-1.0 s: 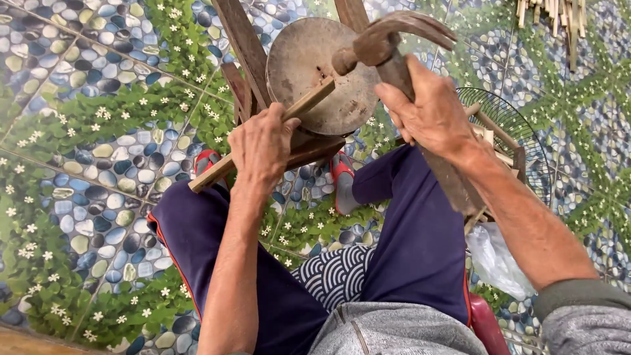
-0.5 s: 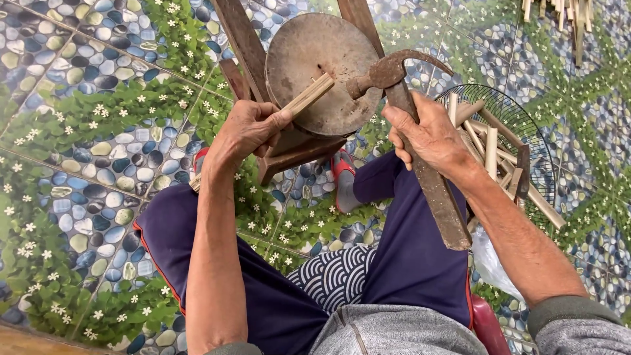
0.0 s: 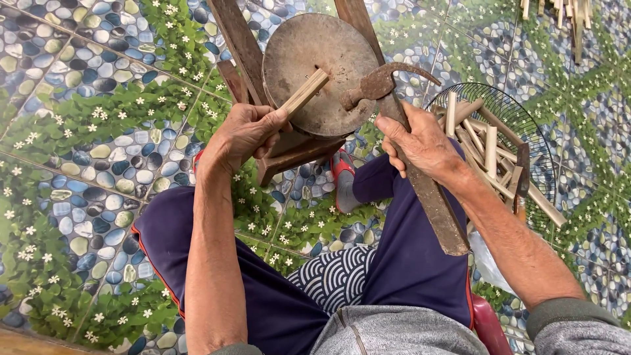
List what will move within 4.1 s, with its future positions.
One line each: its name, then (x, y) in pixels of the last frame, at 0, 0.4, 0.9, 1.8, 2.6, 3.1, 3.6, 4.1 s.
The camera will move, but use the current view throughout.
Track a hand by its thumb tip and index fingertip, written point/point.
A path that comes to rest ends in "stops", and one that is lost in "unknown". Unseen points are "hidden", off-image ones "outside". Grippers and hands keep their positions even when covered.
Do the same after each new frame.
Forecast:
claw hammer with wooden handle: (407, 148) (401, 156) (398, 156) (396, 121) (393, 111) (395, 104) (384, 81) (395, 84)
split bamboo stick: (265, 129) (269, 125) (268, 126) (245, 132) (250, 133) (252, 133) (251, 104) (318, 126)
left hand: (288, 108)/(286, 131) (277, 110)/(283, 130) (277, 109)/(283, 129) (286, 120)/(269, 121) (289, 114)/(273, 113) (289, 114)/(275, 117) (256, 93)/(269, 105) (316, 114)/(334, 128)
right hand: (377, 118)/(376, 122) (372, 127)/(367, 124) (371, 128)/(367, 121) (361, 98)/(370, 99) (347, 91)/(357, 74) (357, 83)/(370, 70) (342, 73)/(351, 53) (340, 83)/(349, 28)

